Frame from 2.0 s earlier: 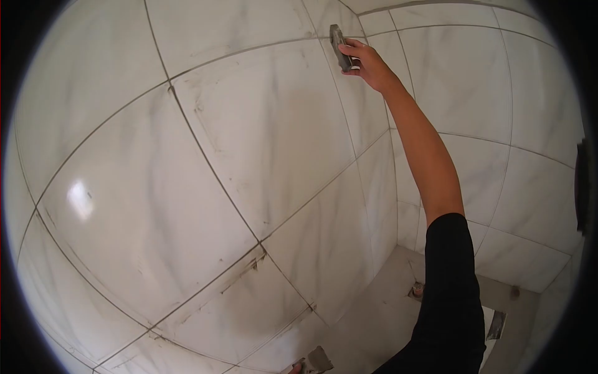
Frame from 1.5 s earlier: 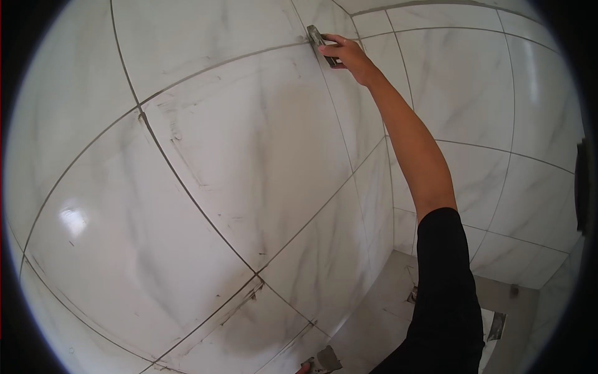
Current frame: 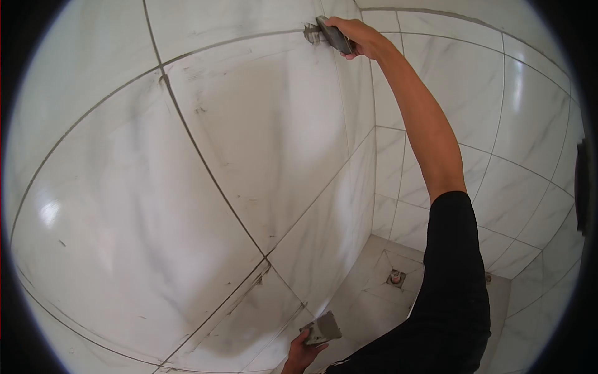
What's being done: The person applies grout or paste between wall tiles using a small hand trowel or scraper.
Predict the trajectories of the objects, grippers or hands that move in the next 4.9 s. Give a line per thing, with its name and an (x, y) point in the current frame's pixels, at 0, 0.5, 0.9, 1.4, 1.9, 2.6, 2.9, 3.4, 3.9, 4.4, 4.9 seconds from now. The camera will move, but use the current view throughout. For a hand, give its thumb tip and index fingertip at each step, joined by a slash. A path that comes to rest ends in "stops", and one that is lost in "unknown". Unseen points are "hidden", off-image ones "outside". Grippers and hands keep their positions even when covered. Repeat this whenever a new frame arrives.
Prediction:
dark grey grout scraper: (335, 36) (304, 47) (317, 37) (293, 55) (254, 43) (277, 39) (244, 23) (296, 44) (195, 74) (216, 47) (207, 43)
right hand: (325, 21)/(331, 36) (301, 57)/(307, 34) (304, 20)/(312, 39) (292, 63)/(300, 34) (238, 29)/(264, 49) (257, 20)/(274, 43) (218, 10)/(243, 15) (281, 32)/(296, 48) (188, 111)/(205, 57) (246, 61)/(201, 49) (219, 74)/(205, 30)

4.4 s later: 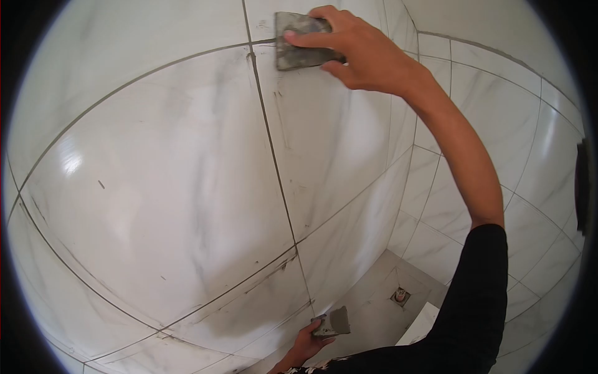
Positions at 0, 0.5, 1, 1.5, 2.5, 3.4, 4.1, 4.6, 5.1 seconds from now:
dark grey grout scraper: (306, 42) (304, 36) (300, 45) (386, 45) (409, 61) (356, 319) (348, 372) (439, 189) (383, 88)
grout-covered putty scraper: (332, 323) (334, 324) (332, 323) (338, 319) (336, 324) (310, 361) (314, 373) (339, 334) (337, 334)
left hand: (318, 322)/(326, 318) (320, 322)/(329, 319) (319, 323)/(327, 319) (328, 317)/(334, 314) (324, 321)/(333, 319) (296, 361)/(306, 357) outside/(311, 366) (324, 338)/(335, 330) (334, 337)/(331, 331)
right hand: (330, 62)/(294, 40) (310, 67)/(303, 25) (315, 74)/(299, 37) (402, 62)/(379, 43) (404, 61)/(405, 68) (362, 337)/(355, 310) outside/(339, 372) (451, 179)/(432, 190) (383, 71)/(381, 76)

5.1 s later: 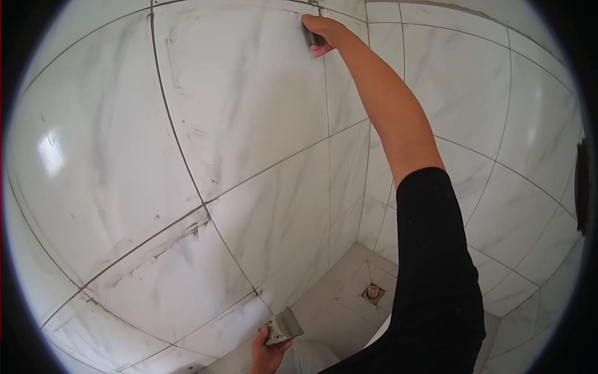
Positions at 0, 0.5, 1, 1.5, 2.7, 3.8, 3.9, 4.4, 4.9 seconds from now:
dark grey grout scraper: (311, 35) (329, 38) (327, 67) (319, 85) (341, 130) (330, 90) (329, 86) (336, 143) (335, 146)
grout-covered putty scraper: (282, 327) (268, 327) (268, 327) (267, 338) (272, 336) (260, 343) (260, 345) (272, 344) (259, 347)
left hand: (278, 330)/(277, 323) (249, 327)/(257, 321) (250, 329)/(261, 323) (249, 341)/(260, 334) (253, 337)/(265, 332) (243, 346)/(254, 339) (243, 347)/(254, 340) (253, 346)/(264, 339) (241, 351)/(252, 343)
right hand: (306, 15)/(311, 26) (318, 24)/(323, 31) (325, 75)/(329, 60) (309, 84)/(322, 87) (330, 132)/(341, 128) (327, 73)/(324, 64) (329, 101)/(329, 86) (330, 160)/(337, 139) (330, 138)/(331, 143)

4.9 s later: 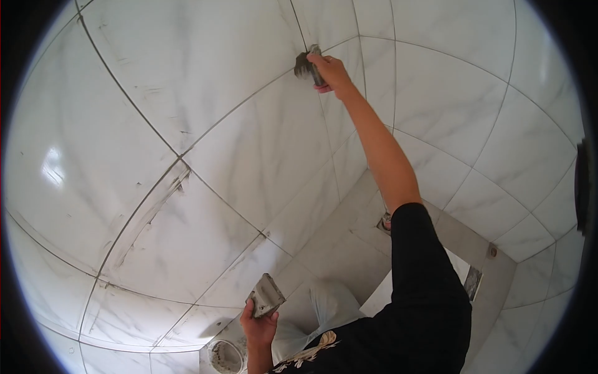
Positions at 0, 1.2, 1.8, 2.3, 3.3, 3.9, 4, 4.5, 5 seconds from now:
dark grey grout scraper: (316, 66) (268, 98) (302, 86) (243, 123) (267, 99) (242, 138) (254, 145) (197, 166) (255, 115)
grout-covered putty scraper: (265, 295) (259, 308) (256, 311) (250, 312) (242, 335) (248, 346) (244, 345) (246, 338) (243, 342)
left hand: (248, 301)/(258, 292) (244, 311)/(254, 302) (239, 316)/(248, 307) (234, 319)/(242, 310) (228, 342)/(235, 333) (233, 353)/(240, 344) (231, 353)/(237, 343) stops
right hand: (307, 58)/(312, 65) (264, 103)/(274, 91) (294, 94)/(306, 81) (239, 141)/(254, 108) (257, 90)/(265, 102) (239, 162)/(247, 127) (250, 154)/(263, 122) (194, 177)/(212, 143) (238, 128)/(256, 110)

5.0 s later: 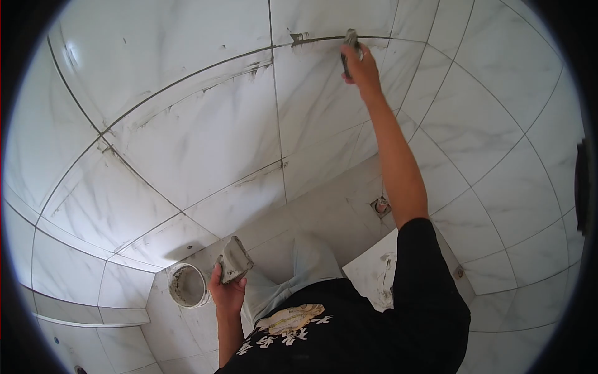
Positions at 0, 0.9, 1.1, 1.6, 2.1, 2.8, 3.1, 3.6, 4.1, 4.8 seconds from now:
dark grey grout scraper: (349, 50) (336, 50) (283, 52) (253, 112) (308, 83) (279, 66) (288, 153) (279, 198) (285, 76) (284, 100)
grout-covered putty scraper: (234, 260) (229, 262) (226, 265) (236, 263) (245, 249) (244, 243) (242, 227) (242, 213) (247, 247) (234, 259)
left hand: (216, 265)/(226, 256) (210, 270)/(219, 260) (209, 271)/(219, 262) (218, 270)/(228, 260) (227, 255)/(237, 247) (226, 249)/(237, 240) (222, 228)/(235, 221) (221, 210)/(236, 204) (227, 248)/(240, 242) (217, 263)/(228, 255)
right hand: (335, 51)/(347, 49) (321, 47)/(333, 49) (271, 51)/(291, 51) (260, 118)/(259, 104) (314, 101)/(310, 74) (281, 93)/(281, 63) (299, 168)/(287, 142) (303, 204)/(273, 198) (300, 91)/(282, 79) (284, 120)/(282, 95)

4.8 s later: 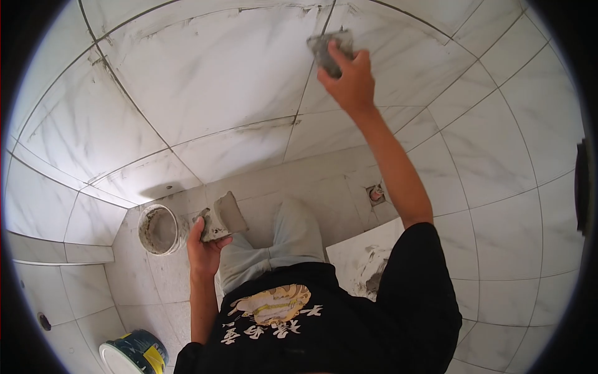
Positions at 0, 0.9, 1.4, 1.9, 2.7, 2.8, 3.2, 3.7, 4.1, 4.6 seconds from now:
dark grey grout scraper: (331, 52) (336, 31) (315, 82) (337, 40) (324, 107) (324, 69) (305, 127) (319, 117) (321, 53) (301, 133)
grout-covered putty scraper: (220, 217) (216, 219) (211, 226) (210, 226) (208, 231) (211, 231) (202, 237) (211, 231) (212, 233) (218, 225)
left hand: (199, 218)/(213, 211) (194, 223)/(207, 214) (190, 228)/(202, 220) (188, 229)/(200, 220) (186, 234)/(198, 224) (188, 233)/(200, 224) (181, 240)/(192, 231) (189, 232)/(202, 224) (190, 235)/(203, 226) (196, 225)/(210, 216)
right hand: (323, 74)/(330, 46) (328, 54)/(340, 25) (319, 102)/(315, 84) (320, 58)/(340, 30) (319, 114)/(325, 93) (316, 86)/(327, 61) (307, 139)/(305, 123) (314, 129)/(324, 106) (314, 63)/(333, 36) (298, 145)/(306, 124)

